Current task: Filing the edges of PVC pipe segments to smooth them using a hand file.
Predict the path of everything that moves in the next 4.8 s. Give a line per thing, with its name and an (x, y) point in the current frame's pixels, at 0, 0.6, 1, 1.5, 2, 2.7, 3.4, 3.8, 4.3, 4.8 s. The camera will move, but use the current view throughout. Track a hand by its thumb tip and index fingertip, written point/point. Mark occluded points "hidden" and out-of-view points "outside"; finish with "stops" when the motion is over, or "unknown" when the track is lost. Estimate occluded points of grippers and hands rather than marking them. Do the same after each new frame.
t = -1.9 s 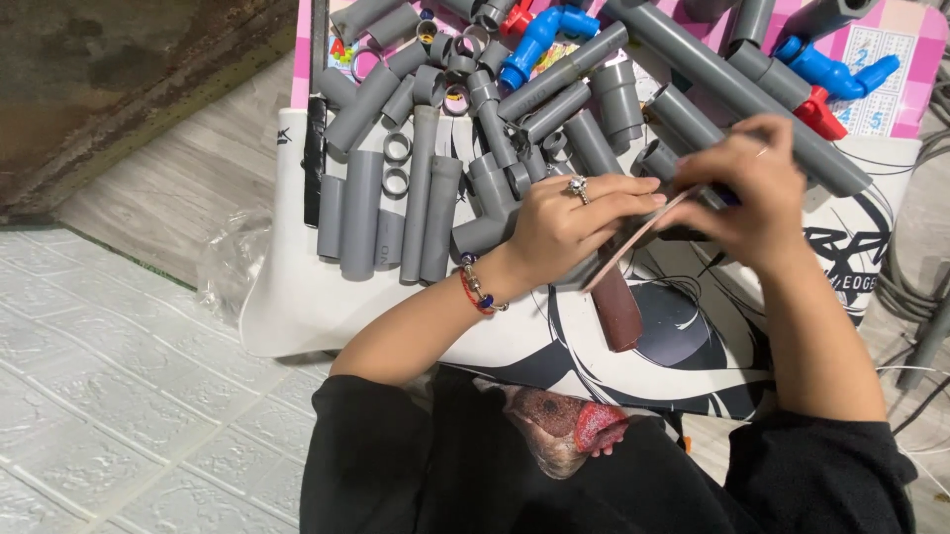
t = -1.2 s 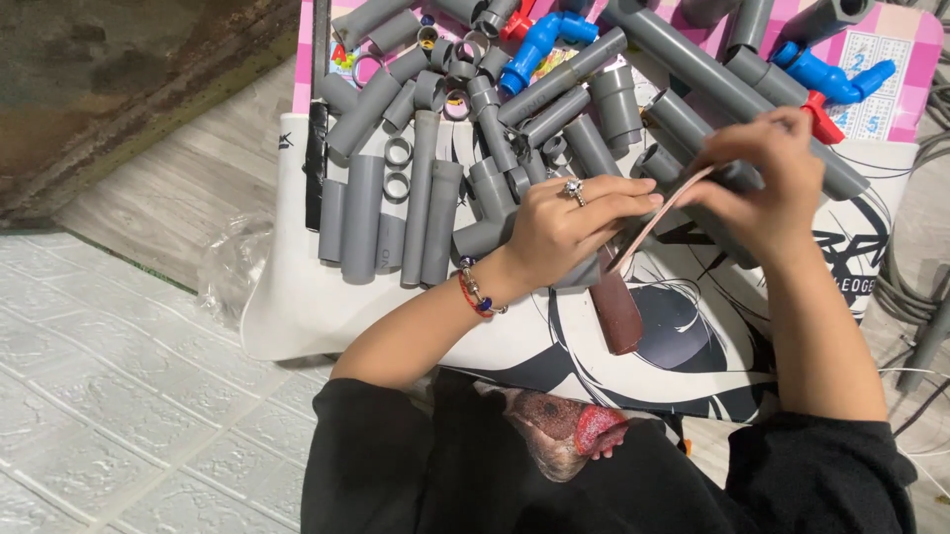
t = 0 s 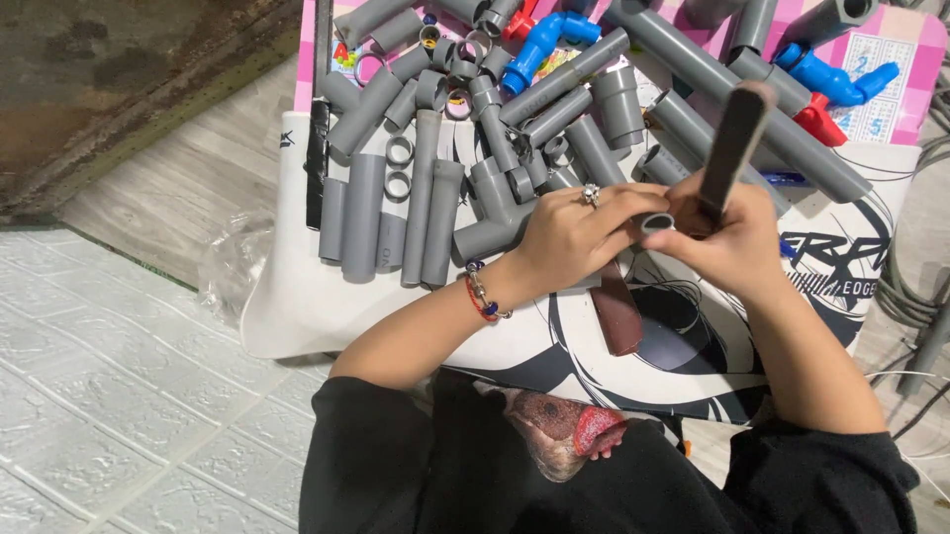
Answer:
flat black nail file: (729, 160) (746, 138) (741, 128) (746, 131) (715, 135) (708, 142) (748, 131) (788, 101) (682, 192) (674, 198)
short gray PVC pipe segment: (650, 225) (643, 205) (653, 212) (662, 211) (657, 214) (654, 213) (650, 210) (638, 209) stops
left hand: (635, 228)/(652, 204) (649, 226)/(648, 182) (657, 228)/(673, 182) (652, 220)/(667, 200) (652, 235)/(650, 221) (659, 238)/(666, 216) (664, 240)/(670, 192) (650, 223)/(638, 188) (639, 220)/(635, 173) (646, 216)/(638, 187)
right hand: (648, 243)/(673, 215) (689, 202)/(676, 202) (686, 210)/(675, 210) (689, 217)/(689, 227) (686, 213)/(691, 231) (672, 210)/(688, 236) (688, 202)/(692, 227) (746, 153)/(742, 145) (679, 199)/(669, 193) (683, 191)/(665, 195)

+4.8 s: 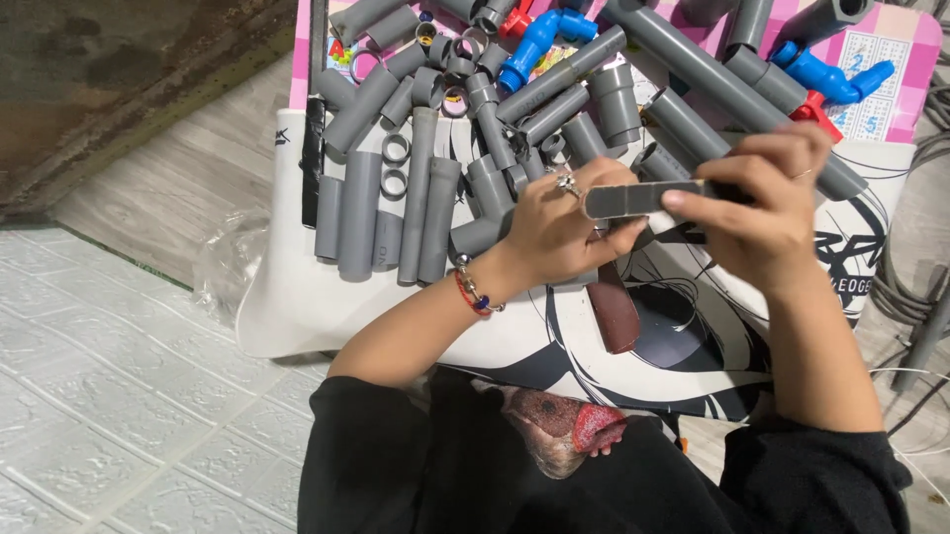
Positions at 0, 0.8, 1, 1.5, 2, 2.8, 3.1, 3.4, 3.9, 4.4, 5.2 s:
flat black nail file: (671, 197) (661, 220) (689, 193) (668, 212) (651, 230) (843, 95) (713, 171) (676, 209) (701, 210) (693, 214) (662, 235)
short gray PVC pipe segment: (633, 209) (640, 204) (641, 205) (644, 207) (647, 209) (637, 198) (627, 206) (641, 213) (645, 216) (645, 223) (651, 221)
left hand: (643, 215)/(634, 186) (645, 236)/(641, 187) (642, 221)/(638, 185) (651, 226)/(661, 192) (633, 221)/(652, 190) (628, 210)/(632, 175) (627, 217)/(634, 185) (620, 216)/(640, 192) (631, 216)/(649, 205) (629, 221)/(652, 211) (645, 226)/(656, 204)
right hand: (680, 190)/(662, 194) (659, 202)/(656, 213) (692, 170)/(684, 189) (681, 192)/(667, 208) (655, 215)/(647, 229) (839, 107)/(841, 88) (695, 192)/(713, 175) (673, 215)/(680, 205) (690, 204)/(711, 191) (686, 211)/(713, 183) (653, 243)/(683, 214)

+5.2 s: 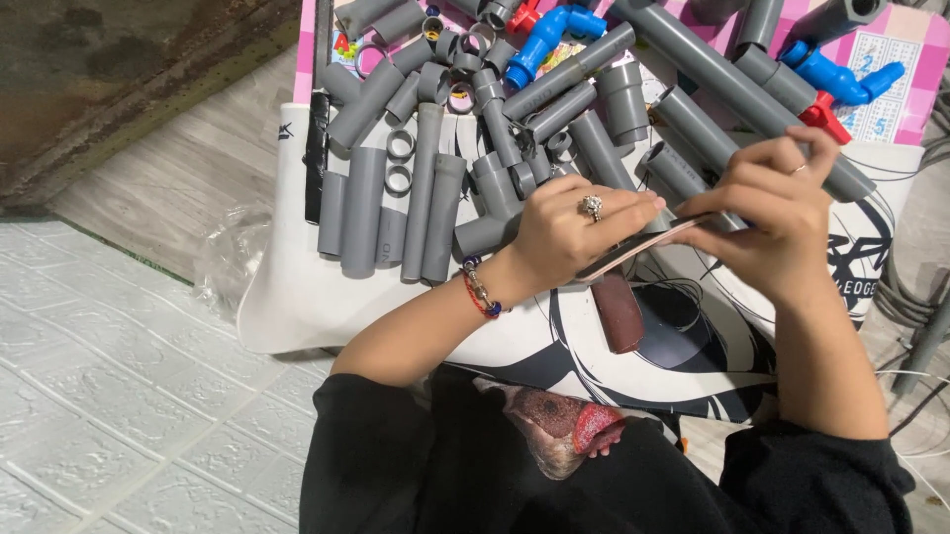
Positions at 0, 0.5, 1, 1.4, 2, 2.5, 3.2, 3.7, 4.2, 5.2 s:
flat black nail file: (663, 234) (684, 218) (685, 218) (678, 219) (670, 225) (675, 227) (813, 118) (729, 173) (738, 174) (740, 175)
short gray PVC pipe segment: (653, 221) (652, 220) (653, 229) (652, 230) (651, 232) (649, 232) (652, 232) (657, 215) (662, 206) (640, 197)
left hand: (648, 225)/(658, 204) (632, 217)/(651, 206) (638, 225)/(649, 221) (630, 223)/(643, 220) (636, 234)/(650, 216) (634, 232)/(649, 215) (633, 245)/(652, 227) (652, 238)/(653, 200) (654, 231)/(664, 187) (631, 207)/(643, 185)
right hand: (655, 243)/(684, 214) (673, 232)/(708, 195) (679, 232)/(708, 187) (664, 226)/(694, 186) (664, 217)/(693, 185) (670, 234)/(700, 199) (804, 140)/(836, 118) (680, 219)/(672, 217) (684, 221)/(671, 222) (760, 205)/(696, 194)

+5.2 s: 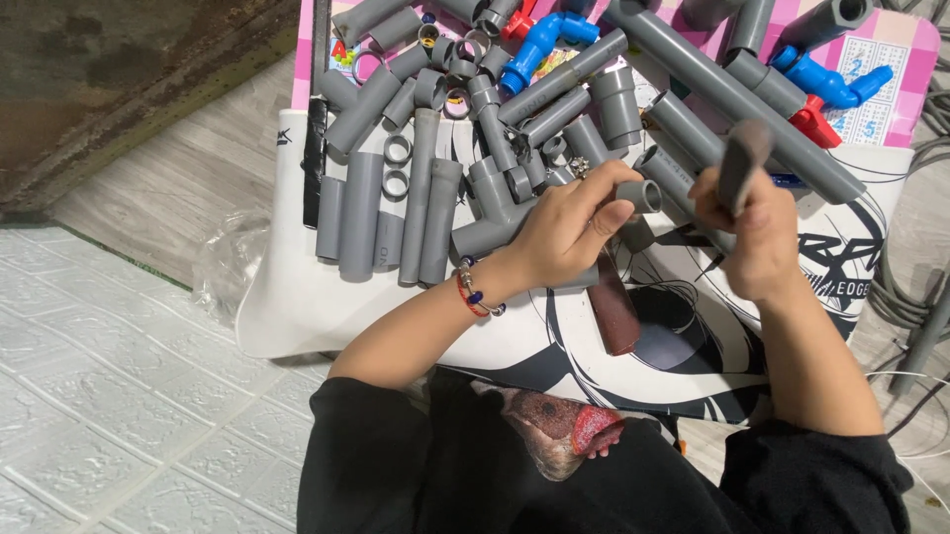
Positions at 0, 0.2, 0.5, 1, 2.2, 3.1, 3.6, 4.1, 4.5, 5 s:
flat black nail file: (738, 175) (669, 196) (673, 211) (665, 246) (654, 264) (638, 211) (666, 217) (661, 218) (647, 235) (654, 217)
short gray PVC pipe segment: (638, 197) (630, 196) (634, 211) (647, 221) (635, 233) (623, 211) (631, 211) (636, 221) (633, 218) (631, 206)
left hand: (629, 207)/(641, 186) (627, 209)/(640, 186) (634, 224)/(644, 203) (645, 234)/(650, 207) (628, 218)/(615, 242) (609, 191)/(637, 230) (611, 199)/(644, 223) (630, 218)/(639, 234) (623, 210)/(638, 219) (632, 214)/(645, 202)
right hand: (758, 205)/(695, 194) (673, 204)/(677, 201) (670, 212)/(679, 191) (662, 248)/(676, 216) (647, 285)/(687, 223) (665, 220)/(634, 201) (657, 224)/(668, 192) (663, 199)/(654, 190) (657, 207)/(650, 206) (661, 217)/(654, 197)

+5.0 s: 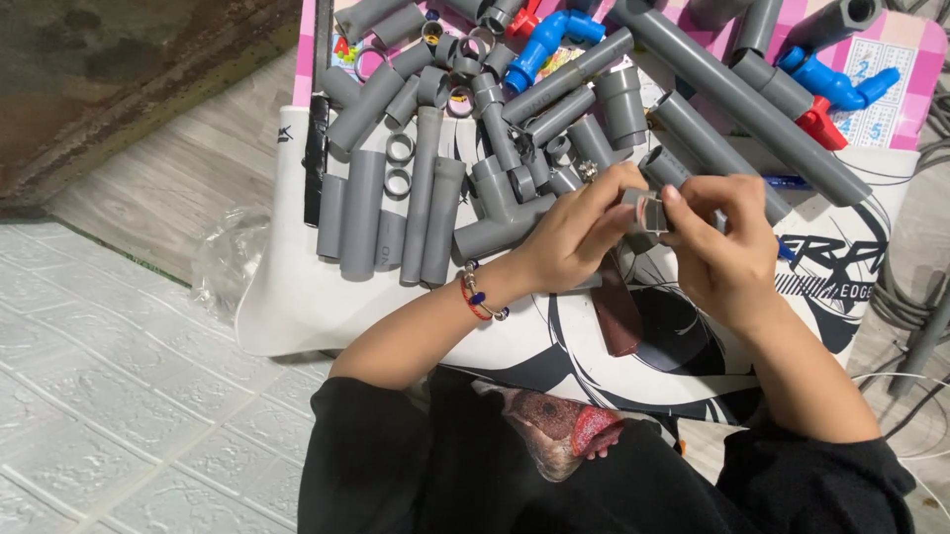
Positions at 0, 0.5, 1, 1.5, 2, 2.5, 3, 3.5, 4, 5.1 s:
flat black nail file: (658, 217) (641, 202) (639, 193) (650, 186) (642, 201) (643, 227) (661, 196) (677, 196) (673, 200) (900, 370)
short gray PVC pipe segment: (634, 206) (621, 189) (620, 189) (633, 205) (621, 190) (607, 177) (622, 190) (634, 208) (632, 206) (646, 217)
left hand: (635, 214)/(648, 202) (614, 200)/(640, 186) (609, 193)/(633, 196) (618, 206)/(648, 196) (611, 196)/(637, 194) (583, 177)/(618, 179) (597, 179)/(638, 188) (619, 190)/(642, 220) (618, 188)/(640, 218) (649, 210)/(640, 227)
right hand: (665, 217)/(657, 197) (661, 209)/(640, 179) (645, 221)/(639, 176) (653, 217)/(650, 170) (651, 235)/(647, 187) (648, 238)/(639, 198) (669, 190)/(651, 190) (639, 213)/(634, 221) (629, 218)/(634, 221) (906, 366)/(916, 353)

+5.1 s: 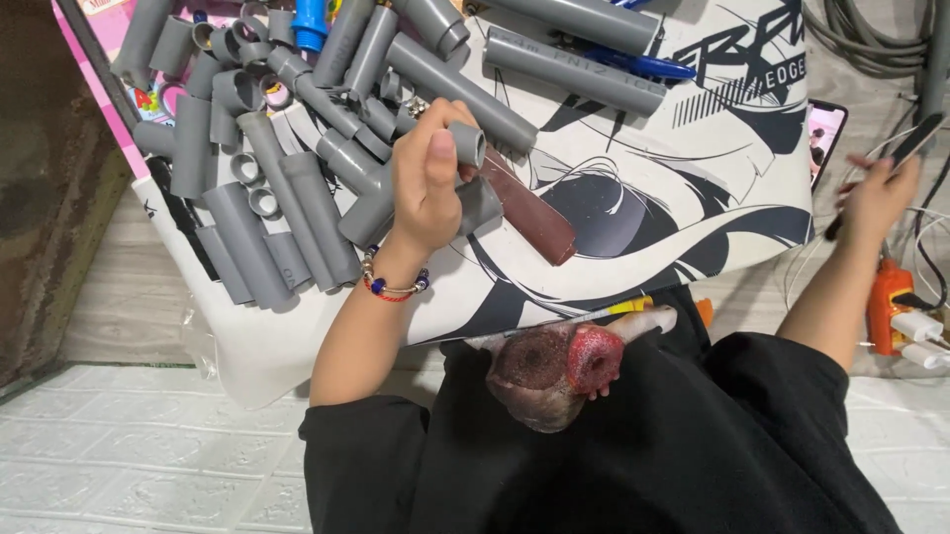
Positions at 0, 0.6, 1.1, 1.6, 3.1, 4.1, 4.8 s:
flat black nail file: (888, 171) (459, 154) (463, 101) (456, 101) (501, 123) (490, 130) (515, 110)
short gray PVC pipe segment: (465, 144) (446, 108) (423, 71) (408, 98) (469, 123) (461, 121) (483, 109)
left hand: (448, 137)/(476, 155) (432, 122)/(451, 100) (421, 109)/(410, 66) (439, 122)/(380, 96) (490, 145)/(474, 133) (481, 141)/(462, 126) (489, 128)/(482, 111)
right hand: (892, 164)/(898, 146) (461, 162)/(475, 117) (461, 119)/(455, 69) (469, 115)/(442, 64) (493, 120)/(499, 116) (490, 126)/(484, 127) (513, 118)/(538, 88)

